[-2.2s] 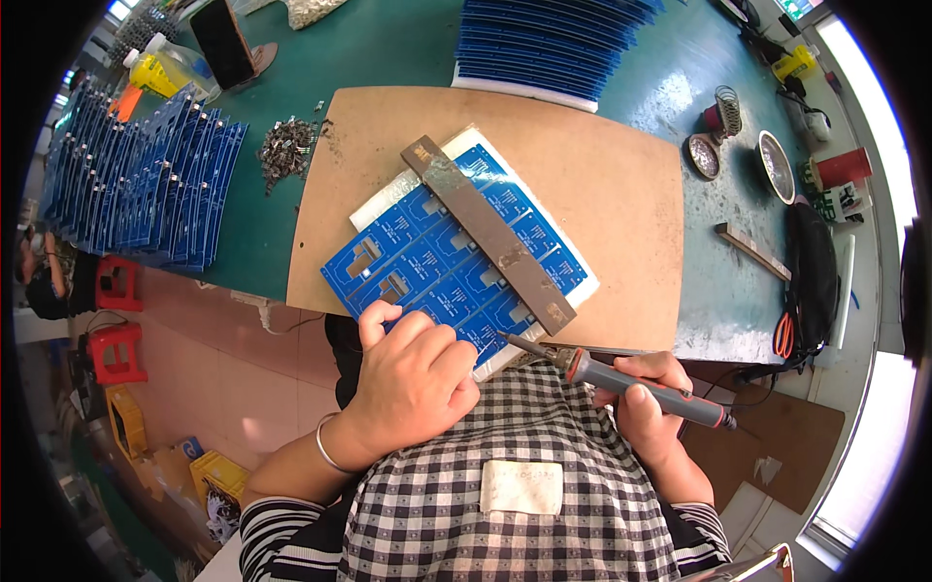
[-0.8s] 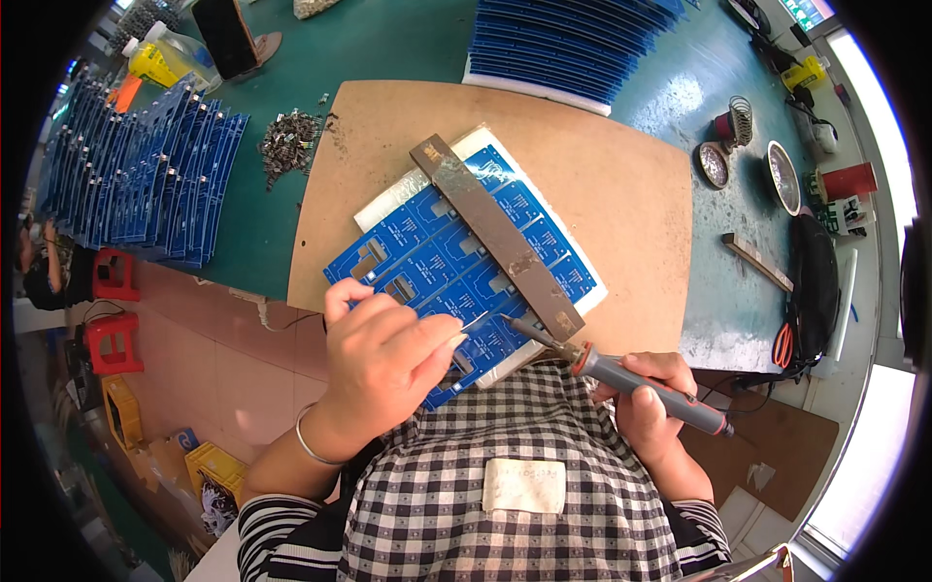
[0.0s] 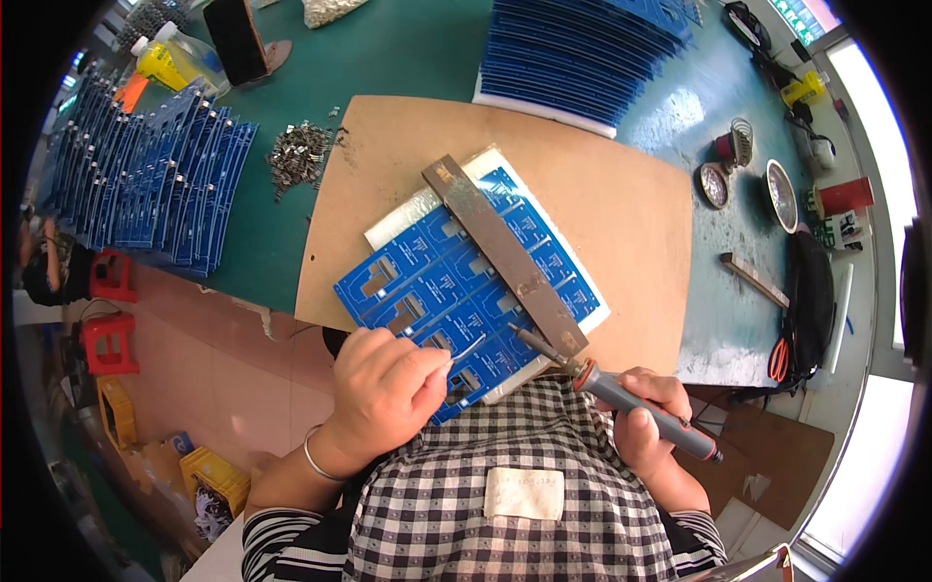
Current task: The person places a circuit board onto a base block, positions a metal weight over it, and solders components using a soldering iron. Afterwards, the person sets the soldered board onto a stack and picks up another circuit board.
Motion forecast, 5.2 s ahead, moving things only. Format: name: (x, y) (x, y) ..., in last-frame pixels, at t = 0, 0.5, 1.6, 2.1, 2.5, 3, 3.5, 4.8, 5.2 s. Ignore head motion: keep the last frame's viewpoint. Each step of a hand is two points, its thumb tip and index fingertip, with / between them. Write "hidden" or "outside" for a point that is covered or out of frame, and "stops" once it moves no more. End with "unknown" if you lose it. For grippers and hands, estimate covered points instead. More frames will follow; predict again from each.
gray and orange soldering iron: (613, 393) (597, 395) (602, 382) (596, 384) (596, 384) (600, 387) (601, 381) (588, 373) (588, 375)
thin silver solder wire: (460, 354) (472, 360) (463, 343) (474, 344) (474, 341) (477, 343) (478, 333) (459, 329) (461, 326)
left hand: (434, 360)/(439, 359) (443, 371)/(450, 376) (442, 353)/(440, 356) (453, 360)/(445, 367) (453, 356)/(446, 362) (447, 356)/(449, 360) (452, 347)/(457, 342) (435, 338)/(424, 357) (437, 339)/(435, 340)
right hand: (629, 418)/(627, 379) (607, 414)/(604, 379) (615, 398)/(613, 371) (607, 396)/(606, 372) (603, 396)/(603, 373) (613, 400)/(609, 374) (614, 387)/(609, 369) (601, 382)/(597, 363) (600, 382)/(597, 360)

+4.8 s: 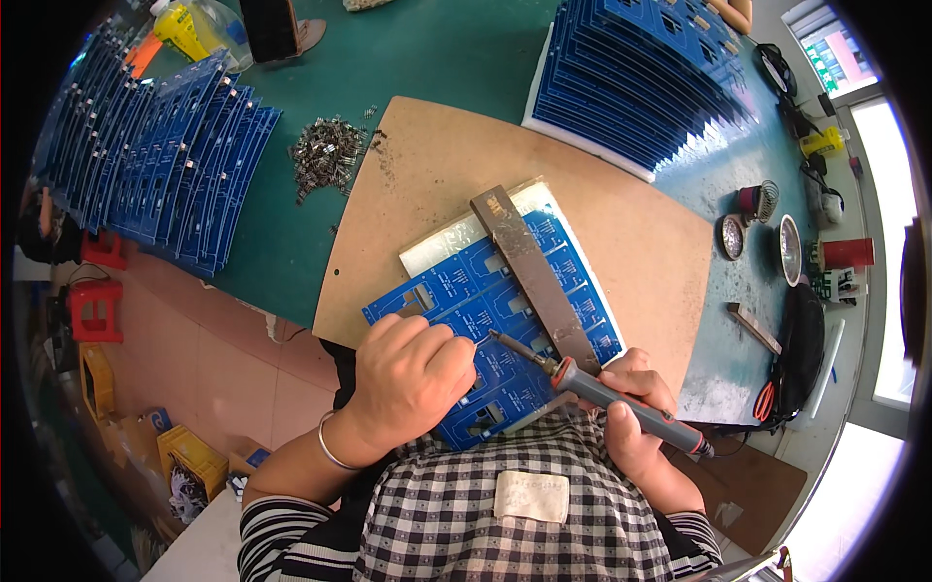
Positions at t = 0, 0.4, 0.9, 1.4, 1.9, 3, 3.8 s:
gray and orange soldering iron: (596, 391) (596, 393) (600, 387) (599, 384) (597, 379) (610, 356) (586, 357)
thin silver solder wire: (481, 342) (482, 339) (484, 334) (485, 331) (486, 323) (440, 324) (436, 329)
left hand: (456, 348)/(448, 367) (457, 348)/(459, 352) (463, 345)/(465, 346) (462, 344)/(465, 345) (464, 333)/(463, 337) (401, 344)/(401, 351) (399, 347)/(398, 356)
right hand: (607, 400)/(604, 382) (607, 401)/(605, 380) (614, 401)/(611, 374) (610, 396)/(608, 372) (606, 390)/(605, 369) (622, 384)/(616, 342) (598, 373)/(589, 340)

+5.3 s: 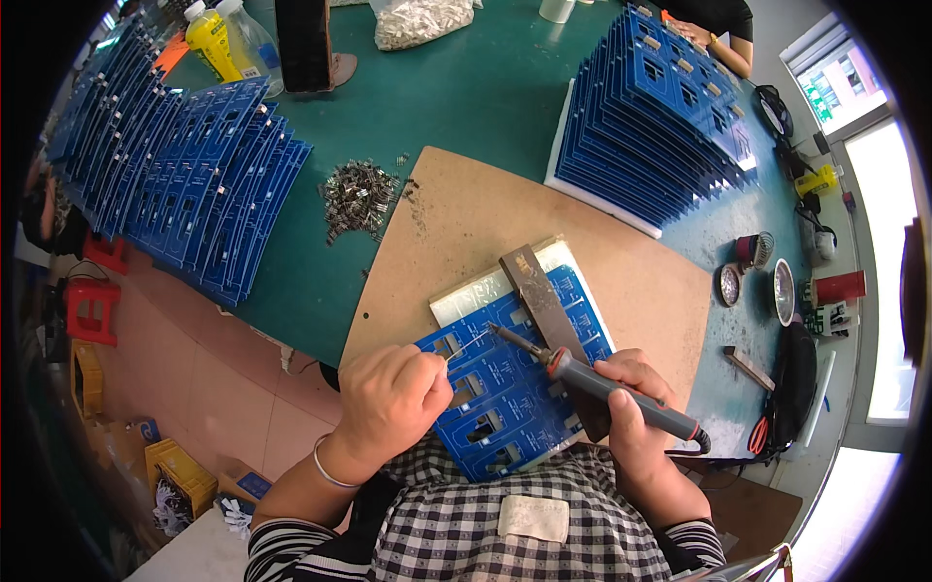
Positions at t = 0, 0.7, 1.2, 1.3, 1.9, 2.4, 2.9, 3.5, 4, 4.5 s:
gray and orange soldering iron: (593, 381) (594, 378) (733, 316) (723, 300) (651, 328) (647, 326) (646, 319) (655, 343) (652, 339) (649, 335)
thin silver solder wire: (462, 348) (466, 345) (531, 270) (538, 285) (547, 289) (552, 284) (555, 273) (559, 301) (559, 296) (558, 292)
left hand: (427, 363)/(431, 370) (429, 359)/(435, 364) (490, 288)/(495, 295) (504, 296)/(512, 298) (517, 302)/(523, 306) (523, 300)/(526, 299) (524, 286)/(527, 290) (532, 304)/(535, 309) unknown
right hand: (604, 395)/(596, 370) (606, 390)/(596, 367) (728, 332)/(729, 302) (726, 308)/(715, 288) (655, 330)/(642, 315) (653, 326)/(639, 312) (649, 320)/(637, 305) (657, 345)/(649, 329) (652, 341)/(643, 326) (655, 336)/(641, 323)

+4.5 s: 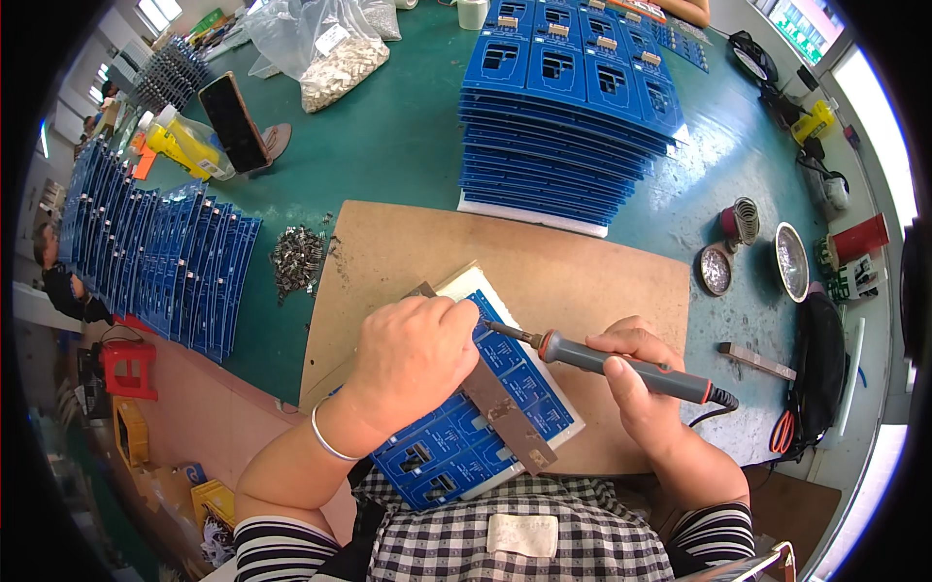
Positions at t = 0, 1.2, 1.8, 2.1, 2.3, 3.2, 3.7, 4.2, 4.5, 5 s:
gray and orange soldering iron: (597, 361) (620, 387) (615, 381) (631, 396) (632, 401) (619, 394) (650, 413) (639, 423) (637, 420) (635, 414)
thin silver solder wire: (482, 326) (503, 353) (501, 341) (503, 370) (505, 370) (509, 363) (517, 388) (528, 383) (526, 382) (512, 382)
left hand: (454, 332)/(452, 337) (475, 362)/(473, 368) (477, 350)/(474, 353) (474, 368)/(472, 365) (477, 376)/(475, 379) (485, 359)/(482, 366) (496, 383)/(494, 387) (504, 386)/(506, 395) (506, 384)/(506, 394) (504, 371)/(503, 380)
right hand: (601, 362)/(591, 347) (622, 393)/(613, 372) (619, 384)/(609, 365) (633, 397)/(624, 380) (635, 403)/(626, 386) (624, 398)/(614, 378) (650, 415)/(642, 395) (639, 424)/(634, 405) (637, 424)/(631, 404) (635, 415)/(628, 395)

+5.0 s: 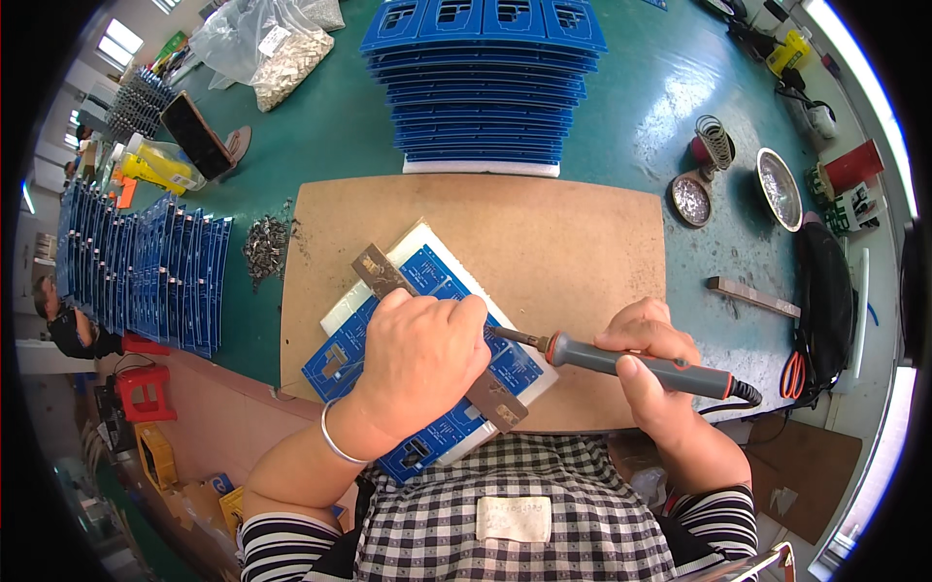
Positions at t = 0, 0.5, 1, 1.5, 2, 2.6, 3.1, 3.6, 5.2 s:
gray and orange soldering iron: (609, 362) (625, 373) (563, 373) (636, 362) (634, 366) (785, 295) (695, 344) (628, 389) (632, 388)
thin silver solder wire: (471, 338) (453, 338) (539, 411) (437, 360) (449, 365) (431, 358) (450, 367) (476, 365) (492, 364)
left hand: (466, 328)/(463, 337) (437, 342)/(434, 335) (518, 416)/(522, 413) (408, 372)/(403, 372) (416, 373)/(414, 371) (400, 373)/(396, 372) (432, 375)/(426, 377) (446, 376)/(447, 377) (463, 381)/(461, 382)
right hand: (607, 363)/(600, 342) (629, 374)/(617, 352) (530, 428)/(548, 402) (636, 389)/(624, 343) (634, 379)/(617, 347) (795, 320)/(787, 281) (712, 374)/(709, 334) (639, 397)/(633, 377) (632, 394)/(628, 378)

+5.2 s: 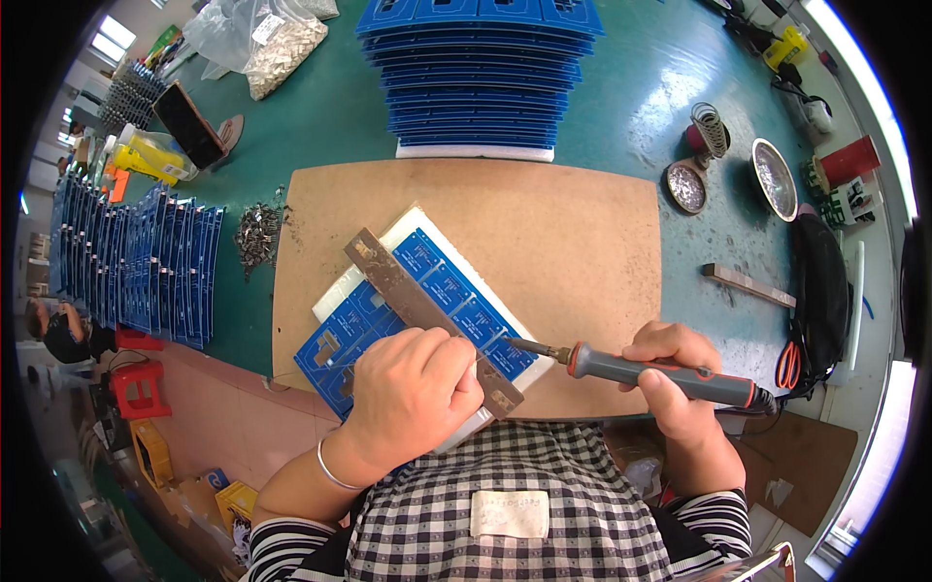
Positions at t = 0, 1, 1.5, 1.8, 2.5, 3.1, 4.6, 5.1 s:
gray and orange soldering iron: (629, 372) (632, 379) (634, 382) (640, 389) (649, 404) (644, 399) (739, 264) (735, 340)
thin silver solder wire: (486, 349) (498, 350) (503, 351) (502, 357) (517, 374) (516, 364) hidden hidden

